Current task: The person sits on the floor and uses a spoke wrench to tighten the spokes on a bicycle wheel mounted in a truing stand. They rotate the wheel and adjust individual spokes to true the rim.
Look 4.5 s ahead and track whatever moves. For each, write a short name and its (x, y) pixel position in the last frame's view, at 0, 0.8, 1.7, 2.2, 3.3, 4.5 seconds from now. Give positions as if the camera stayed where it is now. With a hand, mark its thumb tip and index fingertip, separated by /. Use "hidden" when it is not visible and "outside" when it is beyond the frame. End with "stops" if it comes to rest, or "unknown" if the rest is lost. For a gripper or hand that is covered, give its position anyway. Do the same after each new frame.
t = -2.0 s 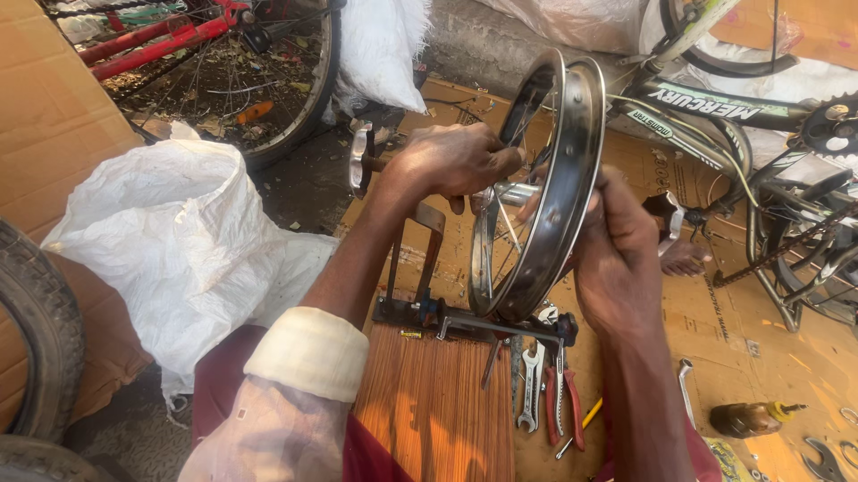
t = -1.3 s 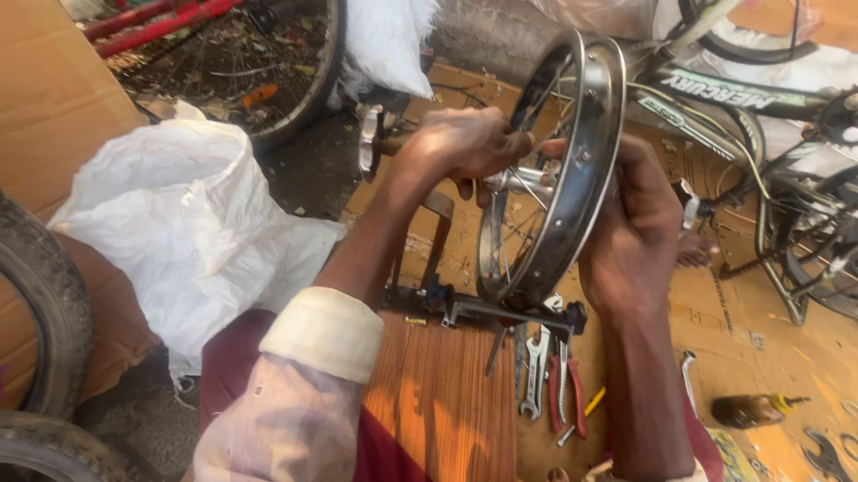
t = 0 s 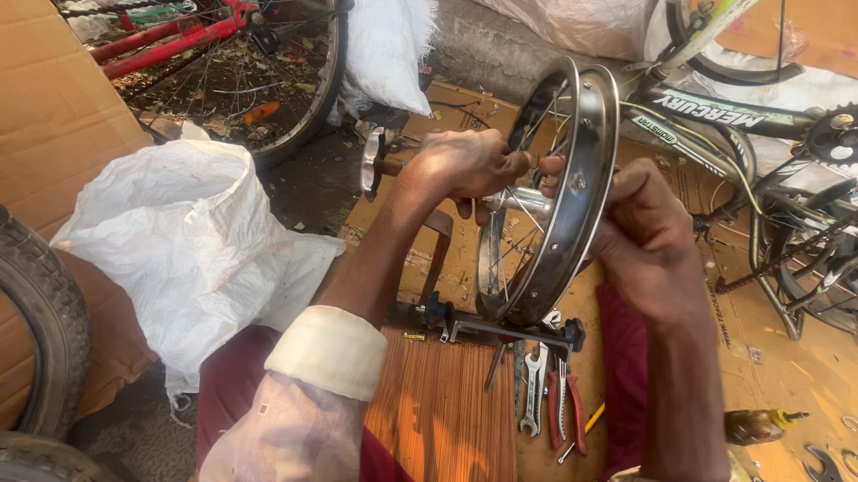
round silver spoke wrench: hidden (607, 184) hidden hidden hidden (684, 145)
left hand: (524, 156)/(493, 190) (526, 146)/(488, 189) (515, 154)/(487, 178) (512, 156)/(488, 178) (514, 155)/(484, 174) (523, 95)/(496, 151)
right hand: (571, 216)/(587, 200) (588, 209)/(614, 167) (579, 203)/(571, 192) (574, 204)/(574, 192) (529, 197)/(566, 200) (670, 147)/(672, 173)

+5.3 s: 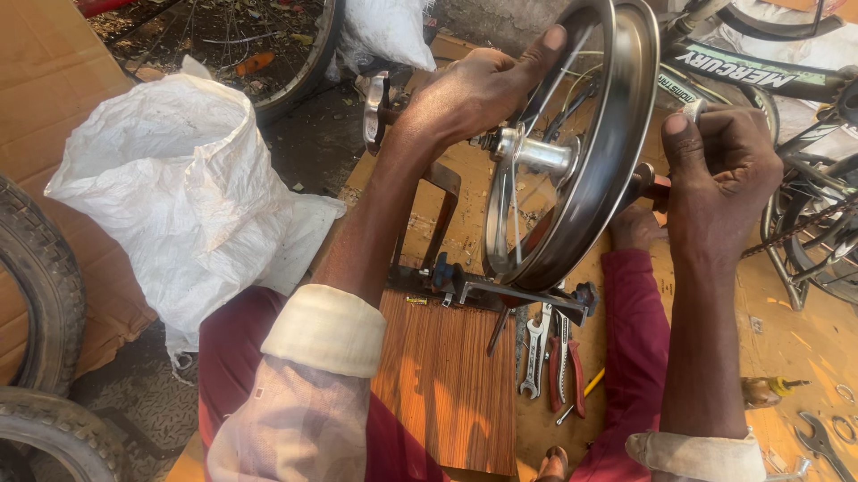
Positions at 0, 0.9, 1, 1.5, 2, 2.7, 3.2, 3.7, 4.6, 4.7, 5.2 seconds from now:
round silver spoke wrench: (690, 111) (687, 114) (684, 115) (677, 116) (672, 120) (667, 123) (671, 126) (602, 215) hidden hidden hidden
left hand: (551, 54)/(502, 116) (561, 103)/(513, 119) (571, 92)/(544, 90) (553, 144)/(530, 109) (547, 108)/(493, 131) (548, 149)/(520, 142) (547, 172)/(531, 143) (538, 172)/(520, 137) (543, 128)/(514, 138) (542, 127)/(514, 136) (545, 122)/(522, 131)
right hand: (672, 116)/(681, 143) (662, 121)/(676, 140) (662, 126)/(673, 145) (653, 121)/(670, 139) (651, 130)/(666, 139) (646, 136)/(658, 144) (648, 136)/(666, 143) (573, 235)/(606, 193) (598, 157)/(622, 129) (604, 137)/(631, 108) (633, 111)/(597, 107)

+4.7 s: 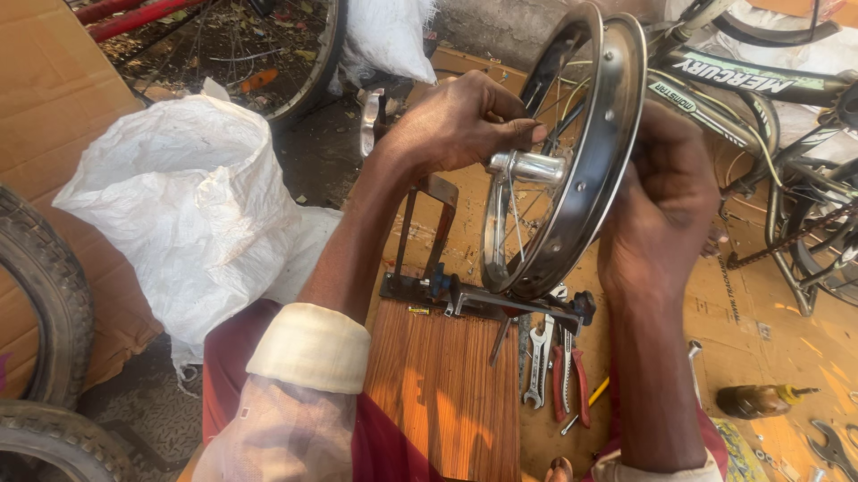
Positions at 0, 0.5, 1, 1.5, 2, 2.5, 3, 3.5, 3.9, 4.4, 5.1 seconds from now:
left hand: (542, 136)/(515, 145) (545, 131)/(523, 140) (543, 136)/(530, 144) (551, 140)/(528, 143) (542, 124)/(524, 142) (534, 118)/(511, 143) (537, 119)/(517, 137) (539, 123)/(513, 144) (537, 115)/(499, 151) (534, 94)/(487, 158) (555, 110)/(493, 155)
right hand: (604, 145)/(630, 116) (632, 119)/(596, 116) (573, 116)/(612, 142) (592, 140)/(614, 135) (624, 157)/(669, 143) (612, 173)/(578, 153) (578, 182)/(586, 151) (551, 187)/(592, 185) (584, 160)/(587, 128) (605, 151)/(627, 148) (571, 185)/(575, 149)

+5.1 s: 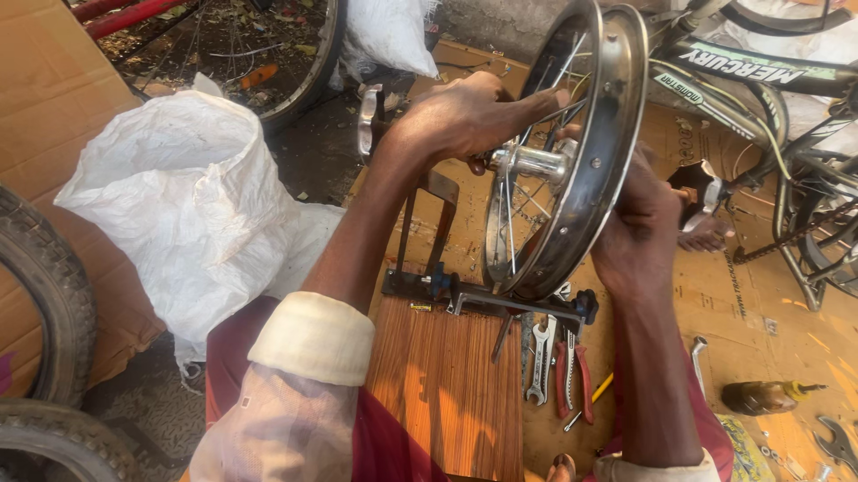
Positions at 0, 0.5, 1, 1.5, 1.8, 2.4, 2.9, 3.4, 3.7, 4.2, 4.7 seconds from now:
small metal spoked bicycle wheel: (566, 151) (570, 152) (573, 153) (570, 149) (572, 150) (579, 149) stops
round silver spoke wrench: hidden hidden hidden hidden hidden (709, 124) (751, 107) (720, 115) (715, 117) (704, 117) (697, 121)
left hand: (559, 104)/(495, 150) (566, 102)/(504, 155) (566, 102)/(512, 152) (568, 105)/(517, 147) (582, 113)/(544, 117) (499, 28)/(502, 111) (533, 64)/(529, 100) (552, 87)/(522, 86) (565, 129)/(533, 131) (558, 109)/(500, 137) (542, 101)/(518, 114)
right hand: (574, 180)/(579, 143) (562, 172)/(593, 133) (560, 152)/(605, 156) (583, 180)/(600, 152) (619, 159)/(643, 120) (686, 131)/(722, 113) (729, 128)/(757, 133) (705, 117)/(713, 139) (699, 123)/(710, 149) (687, 119)/(704, 143) (675, 128)/(693, 151)

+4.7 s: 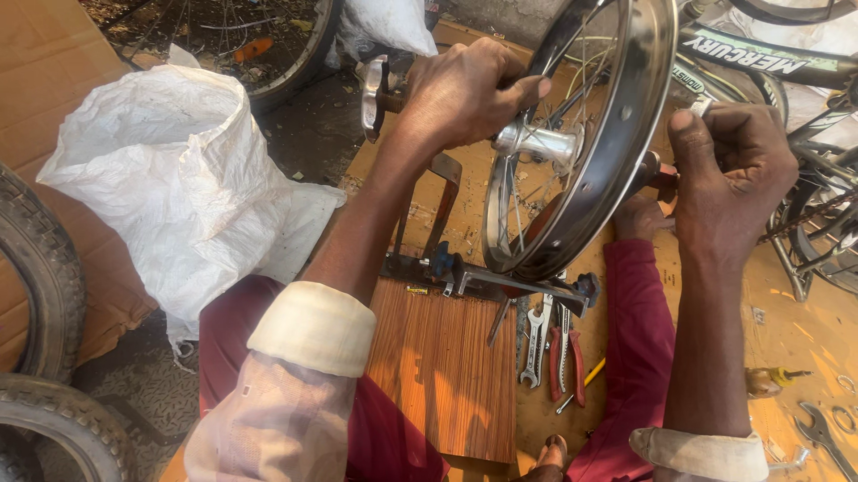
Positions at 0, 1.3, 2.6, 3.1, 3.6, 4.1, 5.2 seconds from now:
round silver spoke wrench: (698, 108) hidden (597, 79) hidden hidden hidden (573, 119)
left hand: (543, 84)/(517, 98) (542, 76)/(508, 110) (563, 107)/(521, 119) (570, 102)/(525, 115) (563, 102)/(519, 114) (546, 106)/(508, 135) (547, 98)/(525, 110)
right hand: (676, 116)/(692, 140) (578, 177)/(588, 154) (623, 94)/(635, 84) (590, 52)/(637, 90) (619, 70)/(636, 80) (608, 126)/(620, 100) (587, 124)/(598, 105)

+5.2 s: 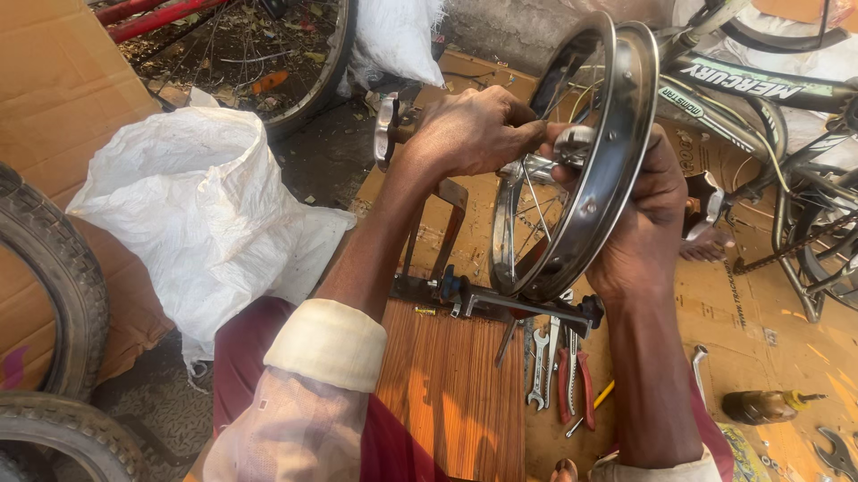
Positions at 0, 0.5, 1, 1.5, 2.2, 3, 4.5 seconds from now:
round silver spoke wrench: (574, 145) (573, 159) (574, 158) (570, 144) hidden hidden (762, 154)
left hand: (549, 124)/(529, 135) (553, 129)/(533, 139) (547, 123)/(534, 131) (554, 125)/(529, 136) (550, 126)/(524, 145) (557, 125)/(533, 140) (537, 60)/(503, 125)
right hand: (588, 149)/(598, 132) (583, 144)/(573, 126) (577, 147)/(562, 129) (572, 165)/(578, 143) (588, 178)/(583, 150) (540, 211)/(586, 205) (733, 152)/(731, 153)

